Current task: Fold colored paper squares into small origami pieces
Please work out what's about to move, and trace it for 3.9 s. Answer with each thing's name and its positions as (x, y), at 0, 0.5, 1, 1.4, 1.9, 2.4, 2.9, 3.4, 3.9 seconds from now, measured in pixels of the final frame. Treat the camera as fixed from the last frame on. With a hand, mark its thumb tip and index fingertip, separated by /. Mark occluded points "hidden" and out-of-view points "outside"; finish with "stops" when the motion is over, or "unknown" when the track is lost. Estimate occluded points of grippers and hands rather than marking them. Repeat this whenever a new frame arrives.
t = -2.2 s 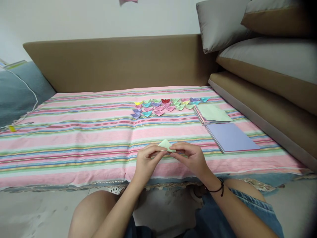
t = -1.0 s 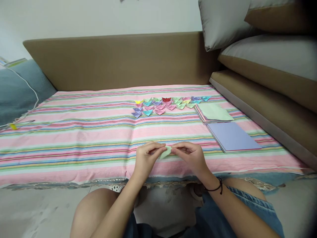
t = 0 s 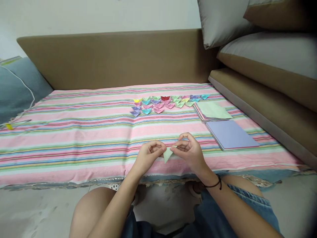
light green origami boat: (167, 154) (168, 154) (169, 154) (171, 154) (171, 149) (170, 145) (169, 145) (166, 145) (166, 145)
left hand: (168, 148)/(167, 149) (168, 148)/(168, 149) (167, 147)/(159, 140) (169, 149)/(159, 141) (167, 146)/(156, 142) (166, 145)/(156, 143) (170, 149)/(162, 141) (168, 147)/(166, 144) (169, 146)/(165, 151)
right hand: (171, 149)/(180, 141) (170, 149)/(178, 138) (173, 145)/(180, 137) (175, 143)/(180, 136) (173, 141)/(176, 154) (174, 140)/(176, 153) (171, 146)/(178, 156) (170, 147)/(179, 157) (173, 144)/(180, 155)

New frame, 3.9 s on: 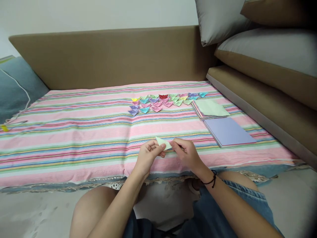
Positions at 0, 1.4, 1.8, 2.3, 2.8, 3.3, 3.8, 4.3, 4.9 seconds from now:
left hand: (166, 145)/(163, 149) (167, 146)/(165, 142) (164, 144)/(162, 143) (168, 148)/(166, 140) (163, 146)/(165, 139) (167, 148)/(162, 141) (168, 148)/(163, 142) (170, 149)/(164, 152) (165, 148)/(165, 146)
right hand: (171, 142)/(178, 153) (168, 147)/(168, 148) (169, 144)/(168, 145) (168, 144)/(167, 140) (169, 144)/(164, 141) (168, 146)/(165, 142) (170, 143)/(171, 142) (168, 145)/(168, 147) (168, 145)/(165, 145)

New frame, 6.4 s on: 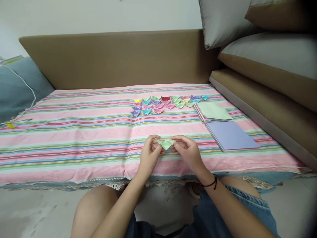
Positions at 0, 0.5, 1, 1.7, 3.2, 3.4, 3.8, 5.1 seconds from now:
light green origami boat: (166, 144) (167, 152) (168, 152) (168, 149) (168, 149) (167, 148) (169, 148) (169, 154)
left hand: (161, 146)/(161, 140) (162, 154)/(164, 156) (164, 158)/(163, 155) (167, 153)/(162, 152) (168, 150)/(155, 141) (169, 150)/(158, 141) (167, 150)/(162, 141) (167, 160)/(170, 158)
right hand: (174, 144)/(171, 139) (175, 150)/(168, 149) (176, 151)/(170, 153) (173, 151)/(177, 151) (171, 149)/(181, 138) (171, 150)/(180, 139) (173, 149)/(180, 139) (174, 156)/(171, 157)

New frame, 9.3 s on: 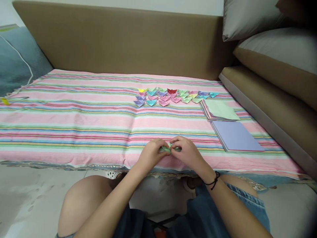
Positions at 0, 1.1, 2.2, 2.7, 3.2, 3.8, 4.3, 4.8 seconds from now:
light green origami boat: (168, 149) (169, 147) (170, 137) (168, 136) (167, 137) (166, 139) (166, 137) (169, 139)
left hand: (167, 151)/(170, 149) (166, 148)/(169, 149) (163, 136)/(166, 135) (170, 143)/(169, 137) (171, 142)/(169, 137) (168, 141)/(166, 140) (167, 139)/(162, 142) (169, 140)/(155, 135)
right hand: (173, 149)/(169, 152) (172, 148)/(168, 153) (173, 141)/(173, 143) (171, 141)/(170, 144) (172, 140)/(169, 135) (172, 140)/(166, 138) (170, 140)/(179, 128) (171, 141)/(182, 127)

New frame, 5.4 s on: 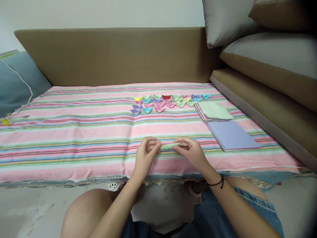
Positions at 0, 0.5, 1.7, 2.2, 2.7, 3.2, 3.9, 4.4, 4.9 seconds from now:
light green origami boat: (168, 146) (169, 152) (169, 151) (170, 151) (170, 151) (171, 151) (169, 151) (169, 152) (175, 120)
left hand: (162, 145)/(157, 141) (163, 151)/(167, 153) (166, 152)/(169, 152) (167, 151)/(168, 153) (166, 150)/(169, 150) (167, 149)/(169, 151) (170, 152)/(168, 149) (164, 150)/(166, 151) (151, 142)/(151, 139)
right hand: (174, 147)/(174, 144) (176, 150)/(172, 150) (174, 149)/(170, 147) (173, 150)/(170, 151) (174, 149)/(172, 151) (174, 149)/(172, 151) (175, 148)/(172, 150) (174, 148)/(172, 149) (183, 118)/(182, 117)

